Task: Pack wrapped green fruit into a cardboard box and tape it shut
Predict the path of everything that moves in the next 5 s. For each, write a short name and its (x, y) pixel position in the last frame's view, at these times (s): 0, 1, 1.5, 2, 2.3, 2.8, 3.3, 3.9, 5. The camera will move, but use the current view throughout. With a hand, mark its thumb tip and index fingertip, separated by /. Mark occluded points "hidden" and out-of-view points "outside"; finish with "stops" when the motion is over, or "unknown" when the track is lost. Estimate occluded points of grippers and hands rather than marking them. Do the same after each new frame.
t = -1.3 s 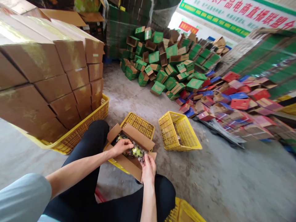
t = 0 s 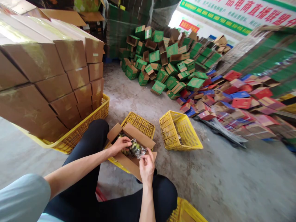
plastic-wrapped green fruit: (136, 149) (135, 150) (135, 150) (136, 151) (135, 150) (136, 153) (135, 151) (137, 150) (137, 160)
left hand: (133, 143)/(131, 143) (134, 144)/(131, 144) (134, 143)/(132, 143) (134, 147)/(135, 145) (133, 149)/(135, 141) (134, 150)/(136, 144) (134, 145)/(132, 145) (134, 149)/(135, 144) (135, 155)/(138, 152)
right hand: (141, 157)/(141, 157) (143, 155)/(143, 154) (144, 155)/(144, 154) (143, 156)/(143, 156) (143, 156)/(142, 155) (141, 155)/(143, 151) (140, 156)/(142, 155) (139, 156)/(141, 154) (143, 161)/(139, 161)

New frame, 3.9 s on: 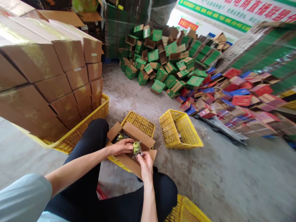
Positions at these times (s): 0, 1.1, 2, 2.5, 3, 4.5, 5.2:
plastic-wrapped green fruit: (136, 148) (137, 158) stops
left hand: (133, 148)/(135, 143) (136, 154)/(138, 150) (130, 153)/(134, 147) (137, 153)/(140, 145) (136, 147)/(136, 143) (135, 142)/(135, 141) (136, 144)/(134, 147)
right hand: (139, 154)/(141, 152) (143, 159)/(139, 159) (142, 156)/(141, 152) (143, 152)/(143, 150) (146, 151)/(146, 151) (146, 151)/(145, 152) (142, 151)/(143, 147)

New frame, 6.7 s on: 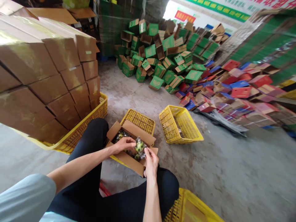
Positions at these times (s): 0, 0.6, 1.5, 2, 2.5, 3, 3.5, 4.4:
plastic-wrapped green fruit: (139, 147) (138, 154) (139, 149) (137, 152) (137, 150) (140, 147) (136, 147) (141, 148)
left hand: (136, 144)/(135, 144) (137, 145)/(137, 145) (137, 153)/(140, 145) (137, 155)/(139, 147) (136, 151)/(137, 142) (136, 141)/(133, 145) (135, 141)/(136, 142) (135, 148)/(138, 142)

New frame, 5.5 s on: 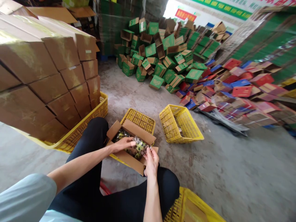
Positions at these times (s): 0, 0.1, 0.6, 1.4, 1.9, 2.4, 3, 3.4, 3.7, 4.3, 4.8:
plastic-wrapped green fruit: (140, 146) (139, 147) (138, 147) (135, 144) (137, 146) (141, 149) (137, 155) stops
plastic-wrapped yellow-green spotted fruit: hidden hidden hidden hidden hidden hidden hidden (132, 148) (136, 148) (138, 147) (139, 148)
left hand: (136, 142)/(135, 146) (136, 147)/(137, 147) (135, 142)/(136, 147) (136, 147)/(137, 143) (135, 139)/(133, 145) (130, 140)/(132, 138) (123, 146)/(126, 146) (129, 144)/(131, 144) (134, 142)/(135, 142) (136, 140)/(134, 145) (135, 146)/(132, 145)
right hand: (148, 147)/(146, 146) (147, 147)/(146, 146) (139, 151)/(142, 142) (140, 150)/(142, 147) (146, 148)/(147, 146) (147, 150)/(143, 147) (144, 150)/(142, 147) (136, 153)/(137, 143) (142, 148)/(140, 146) (147, 146)/(144, 149) (148, 146)/(145, 148)

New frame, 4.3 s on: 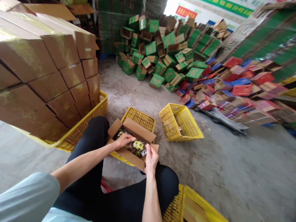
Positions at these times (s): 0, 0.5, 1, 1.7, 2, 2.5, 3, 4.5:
left hand: (137, 139)/(135, 143) (136, 145)/(133, 144) (135, 145)/(137, 135) (135, 140)/(136, 138) (134, 138)/(134, 140) (135, 141)/(136, 141) (136, 139)/(133, 141) (136, 146)/(139, 140)

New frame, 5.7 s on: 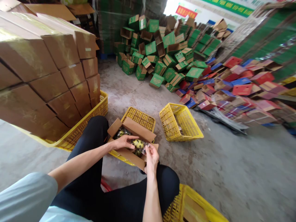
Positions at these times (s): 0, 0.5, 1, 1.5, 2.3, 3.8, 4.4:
left hand: (135, 148)/(139, 137) (136, 140)/(138, 136) (135, 139)/(137, 137) (136, 138)/(136, 139) (135, 138)/(135, 136) (128, 145)/(132, 146) (128, 145)/(130, 146)
right hand: (146, 145)/(147, 143) (144, 145)/(142, 143) (144, 145)/(142, 146) (146, 145)/(145, 144) (142, 146)/(144, 140) (146, 148)/(145, 145) (143, 148)/(142, 145)

